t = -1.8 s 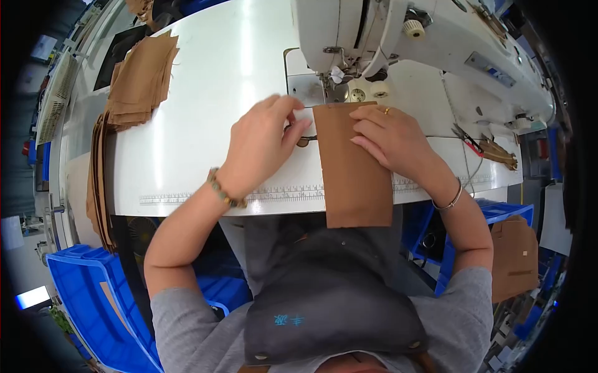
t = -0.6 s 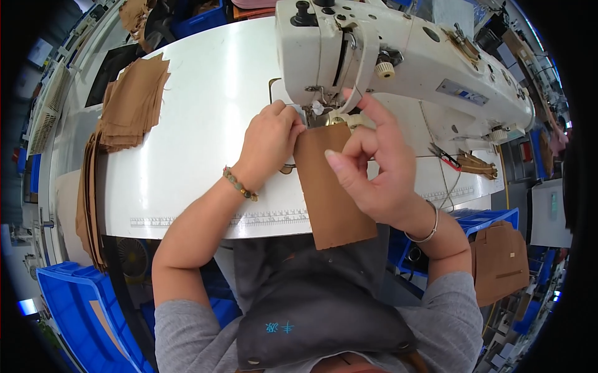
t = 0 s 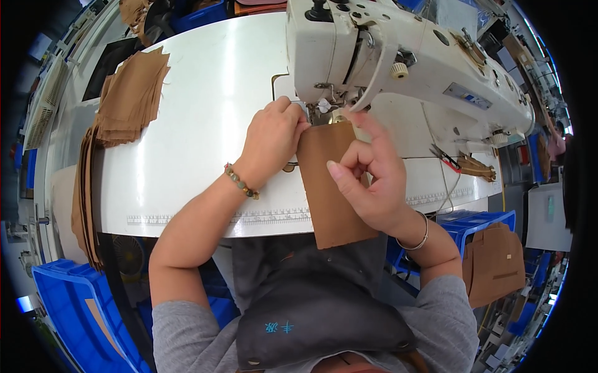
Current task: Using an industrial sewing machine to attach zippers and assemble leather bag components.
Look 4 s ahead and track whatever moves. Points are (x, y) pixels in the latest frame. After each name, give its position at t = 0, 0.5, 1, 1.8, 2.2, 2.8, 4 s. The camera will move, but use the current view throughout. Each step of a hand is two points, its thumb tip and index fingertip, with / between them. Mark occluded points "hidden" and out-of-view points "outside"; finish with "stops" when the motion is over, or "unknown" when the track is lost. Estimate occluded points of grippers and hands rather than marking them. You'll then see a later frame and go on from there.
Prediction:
left hand: (303, 124)/(296, 122) (271, 105)/(266, 106) (289, 130)/(307, 112) (289, 184)/(304, 183) (299, 164)/(309, 145) (300, 174)/(312, 135) (294, 223)/(307, 202)
right hand: (333, 165)/(338, 121) (340, 172)/(335, 148) (323, 176)/(329, 148) (325, 158)/(318, 133) (328, 158)/(322, 136) (331, 151)/(327, 144) (325, 155)/(315, 146)

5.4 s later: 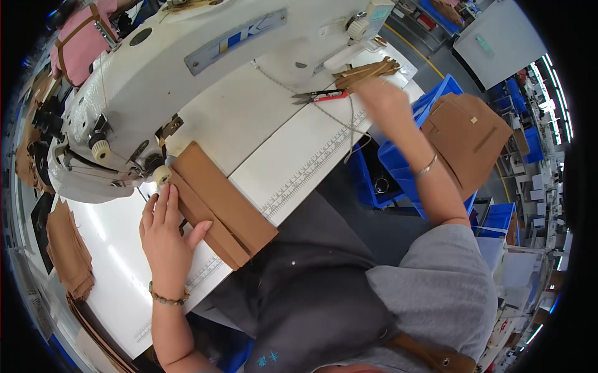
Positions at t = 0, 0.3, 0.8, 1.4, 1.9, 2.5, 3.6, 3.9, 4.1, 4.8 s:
small brown rectangular fabric piece: (219, 205) (218, 206) (219, 204) (220, 204) (222, 204) (233, 210) stops
brown zipper with gold teeth: hidden hidden (385, 70) (400, 42) (235, 212) (217, 215) stops
right hand: (358, 107)/(350, 98) (379, 70)/(373, 65) (397, 51)/(393, 44) (411, 32)/(408, 26) (251, 195)/(240, 192) (216, 201)/(203, 199) (210, 195)/(183, 184) (217, 200)/(190, 188) stops

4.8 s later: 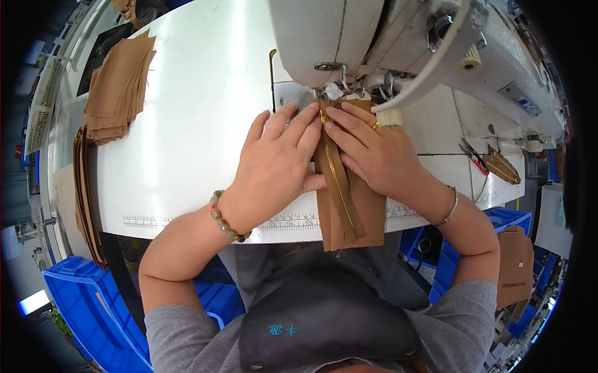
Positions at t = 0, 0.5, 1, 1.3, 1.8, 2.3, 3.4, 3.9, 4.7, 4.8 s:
small brown rectangular fabric piece: (357, 185) (358, 181) (360, 180) (356, 167) (359, 169) (355, 168) (357, 173) (358, 174) (359, 178) (358, 180)
brown zipper with gold teeth: (335, 173) (339, 168) (341, 170) (334, 171) (331, 159) (331, 166) (340, 157) stops
left hand: (314, 179)/(318, 118) (320, 172)/(322, 114) (318, 169)/(332, 118) (313, 169)/(332, 136) (325, 209)/(334, 181) (318, 223)/(335, 185) (81, 212)/(81, 211) (89, 212)/(84, 207) (95, 205)/(88, 203) (94, 203)/(89, 202)
right hand: (339, 158)/(330, 126) (344, 152)/(334, 120) (344, 148)/(333, 118) (349, 191)/(350, 170) (346, 238)/(334, 228) (352, 226)/(367, 218) (338, 174)/(332, 118) stops

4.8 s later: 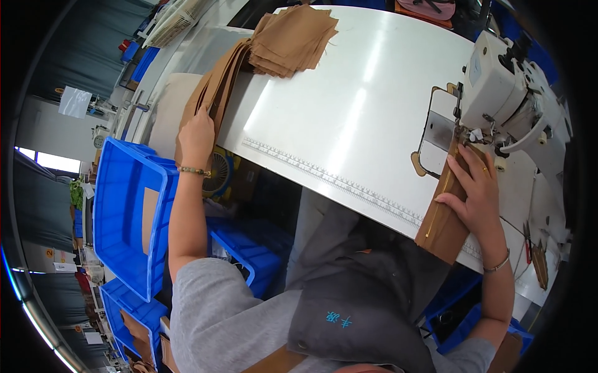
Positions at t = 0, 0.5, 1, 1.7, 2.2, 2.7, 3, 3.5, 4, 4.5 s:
small brown rectangular fabric piece: (450, 213) (450, 211) (446, 218) (450, 238) (452, 252) hidden hidden hidden (457, 248) (456, 247)
brown zipper with gold teeth: (443, 189) (442, 189) (438, 190) (428, 212) (421, 226) (425, 223) (430, 213) (438, 191) stops
large brown bag panel with zipper slot: hidden (207, 99) (276, 102) (418, 218) (407, 223) (408, 220) (411, 204) (417, 186) stops
left hand: (212, 114)/(204, 111) (209, 111)/(205, 112) (271, 141)/(281, 105) (431, 261)/(459, 228) (436, 180)/(449, 153) (435, 170)/(449, 149) (439, 149)/(449, 131) (441, 129)/(443, 115) (431, 174)/(445, 144) (431, 170)/(446, 149)
right hand: (438, 200)/(453, 157) (437, 199)/(452, 156) (430, 201)/(449, 160) (441, 199)/(449, 167) (446, 196)/(450, 169) (440, 197)/(451, 168) (439, 198)/(451, 168) (444, 197)/(447, 161) stops

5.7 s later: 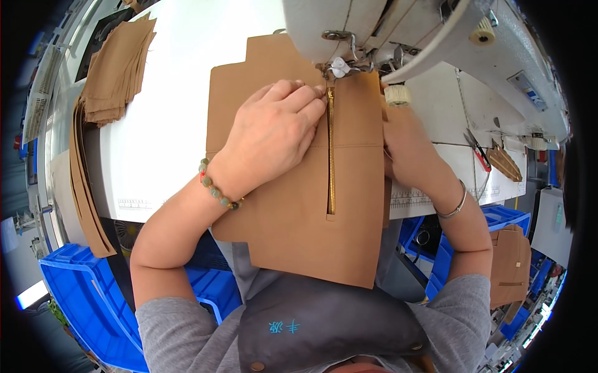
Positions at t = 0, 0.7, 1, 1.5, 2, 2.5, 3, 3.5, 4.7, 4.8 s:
small brown rectangular fabric piece: (387, 196) (385, 192) (384, 194) (387, 194) (387, 197) (385, 199) (385, 198) (388, 173) (385, 191) (386, 192)
left hand: (310, 119)/(321, 100) (317, 127)/(318, 97) (317, 129)/(320, 94) (321, 129)/(322, 91) (322, 131)/(323, 93) (320, 131)/(322, 93) (322, 131)/(322, 93) (324, 134)/(322, 90) (321, 132)/(319, 91) (324, 137)/(318, 93)
right hand: (358, 149)/(341, 120) (336, 141)/(335, 104) (335, 141)/(336, 107) (338, 140)/(337, 102) (336, 140)/(338, 104) (334, 139)/(338, 105) (334, 137)/(337, 105) (402, 62)/(400, 59) (340, 127)/(333, 103) (340, 130)/(336, 105)

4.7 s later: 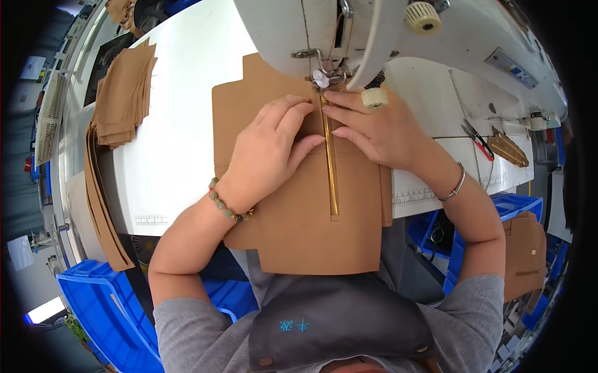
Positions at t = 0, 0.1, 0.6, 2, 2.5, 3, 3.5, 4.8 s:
small brown rectangular fabric piece: (386, 191) (387, 192) (388, 190) (388, 180) (387, 159) (368, 163) (371, 174) (388, 167)
brown zipper with gold teeth: (330, 155) (330, 155) (331, 154) (329, 140) (330, 140) (333, 182) (331, 139) (331, 144)
large brown bag panel with zipper slot: (302, 162) (303, 162) (303, 163) (303, 155) (302, 153) (293, 151) (296, 154) (304, 158)
left hand: (318, 140)/(313, 101) (322, 145)/(312, 103) (325, 151)/(316, 107) (323, 139)/(312, 99) (313, 223)/(319, 194) (282, 180)/(283, 190) (289, 204)/(295, 195) (337, 259)/(330, 210)
right hand: (336, 134)/(328, 111) (337, 136)/(331, 113) (335, 136)/(329, 106) (339, 114)/(345, 101) (391, 193)/(393, 190) (349, 208)/(347, 199) (352, 215)/(346, 205) (392, 206)/(394, 202)

